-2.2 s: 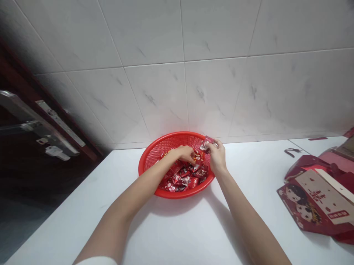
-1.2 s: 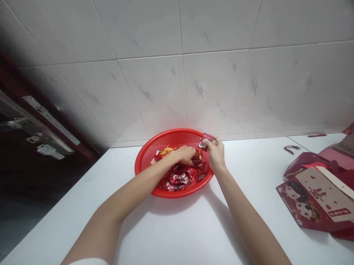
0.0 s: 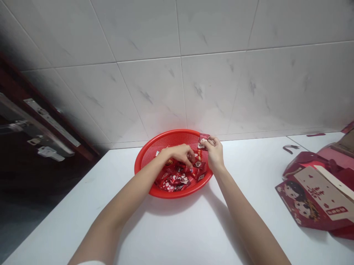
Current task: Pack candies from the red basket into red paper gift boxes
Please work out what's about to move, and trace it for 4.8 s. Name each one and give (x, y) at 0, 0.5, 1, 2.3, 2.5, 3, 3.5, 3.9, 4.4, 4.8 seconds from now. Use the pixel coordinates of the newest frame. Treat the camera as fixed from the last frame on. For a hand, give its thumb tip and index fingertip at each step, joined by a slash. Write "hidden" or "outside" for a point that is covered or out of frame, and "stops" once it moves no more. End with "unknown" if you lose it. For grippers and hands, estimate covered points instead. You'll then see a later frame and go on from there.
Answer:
small bunch of red wrapped candies: (204, 141) (203, 141) (198, 142) (196, 140) (195, 140) (194, 141) (192, 142) (191, 143) (189, 148) (190, 150)
left hand: (192, 169)/(193, 164) (190, 151)/(194, 148) (196, 148)/(198, 143) (193, 142)/(192, 133) (191, 142)/(191, 132) (193, 138)/(194, 135) (191, 135)/(191, 132) (193, 133)/(188, 141) (197, 140)/(186, 146) (195, 141)/(187, 147)
right hand: (201, 140)/(205, 138) (201, 139)/(205, 138) (198, 140)/(201, 139) (198, 140)/(201, 139) (195, 142)/(199, 140) (193, 144)/(196, 142) (190, 145)/(193, 143) (190, 147)/(192, 146) (187, 151)/(190, 149) (188, 151)/(190, 150)

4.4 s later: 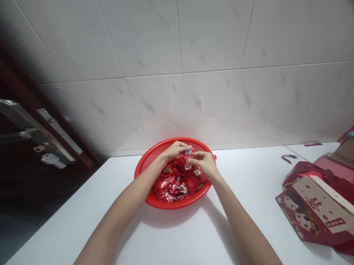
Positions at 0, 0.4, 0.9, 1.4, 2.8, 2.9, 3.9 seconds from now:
left hand: (197, 149)/(186, 154) (195, 149)/(187, 155) (194, 146)/(191, 152) (193, 144)/(190, 152) (177, 171)/(179, 172) (166, 180)/(166, 182) (168, 177)/(176, 161)
right hand: (187, 159)/(190, 158) (188, 160)/(190, 159) (188, 158)/(190, 157) (189, 156)/(191, 156) (193, 149)/(196, 150) (192, 150)/(195, 149) (192, 153)/(194, 148)

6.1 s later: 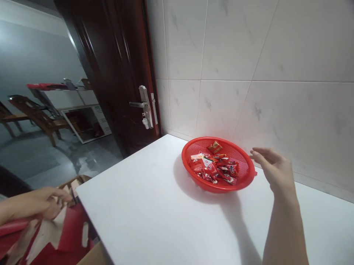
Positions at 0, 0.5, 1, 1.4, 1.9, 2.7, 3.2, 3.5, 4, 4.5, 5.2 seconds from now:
red paper gift box: hidden hidden (158, 177) (201, 205) (206, 206) (204, 205) (211, 204) (212, 208) stops
right hand: (251, 151)/(251, 150) (254, 153)/(254, 150) (240, 152)/(239, 151) (222, 175)/(215, 166) (236, 169)/(231, 164) (214, 220)/(208, 193) (221, 189)/(224, 196) (225, 181)/(225, 175) (221, 158)/(218, 154) (219, 162)/(219, 159) (221, 157)/(222, 155)

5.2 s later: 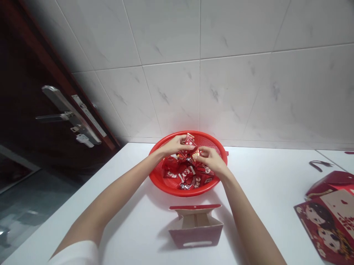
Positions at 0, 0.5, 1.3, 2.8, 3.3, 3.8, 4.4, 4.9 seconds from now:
handful of red and white candy packets: (189, 142) (189, 145) (198, 148) (208, 145) (211, 144) (209, 143) (207, 145) (209, 147)
gold and red wrapped candy: hidden hidden hidden (194, 136) (207, 139) stops
left hand: (196, 148)/(193, 144) (188, 150)/(191, 142) (203, 156)/(198, 133) (201, 140)/(196, 140) (210, 140)/(208, 143) (189, 155)/(190, 154) (170, 160)/(173, 157) (206, 146)/(205, 145)
right hand: (192, 156)/(193, 152) (199, 148)/(204, 149) (198, 148)/(200, 146) (199, 148)/(204, 142) (201, 144)/(201, 141) (200, 148)/(204, 144) (198, 150)/(202, 146) (197, 152)/(200, 146)

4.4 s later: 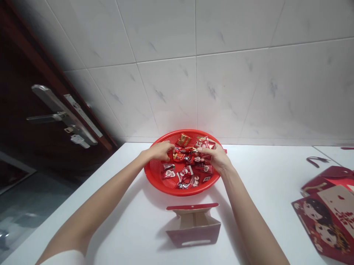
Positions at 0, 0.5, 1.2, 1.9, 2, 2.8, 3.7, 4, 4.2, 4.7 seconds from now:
left hand: (168, 160)/(171, 156) (204, 145)/(202, 144) (175, 152)/(180, 149) (176, 154)/(176, 156) (176, 151)/(176, 153) (175, 167)/(178, 164) (174, 148)/(181, 145) (180, 169)/(183, 162) (176, 158)/(181, 157) (194, 170)/(201, 157)
right hand: (195, 149)/(200, 145) (195, 151)/(197, 145) (203, 145)/(205, 143) stops

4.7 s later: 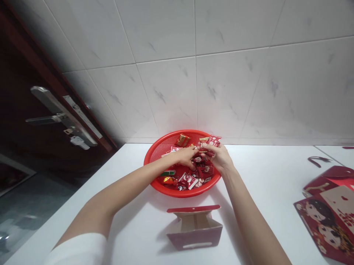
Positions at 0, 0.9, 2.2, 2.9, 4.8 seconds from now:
handful of red and white candy packets: (210, 143) (210, 142) (217, 141) (216, 141) (212, 142)
gold and red wrapped candy: (204, 139) (205, 139) (212, 137) (211, 137) (208, 138)
left hand: (195, 171)/(202, 158) (182, 151)/(189, 153) (196, 158)/(198, 157) (200, 161)/(205, 161) (197, 163)/(201, 159)
right hand: (202, 144)/(204, 142) (201, 145)/(204, 141) (208, 140)/(211, 139) (207, 141)/(211, 139) (203, 144)/(208, 137)

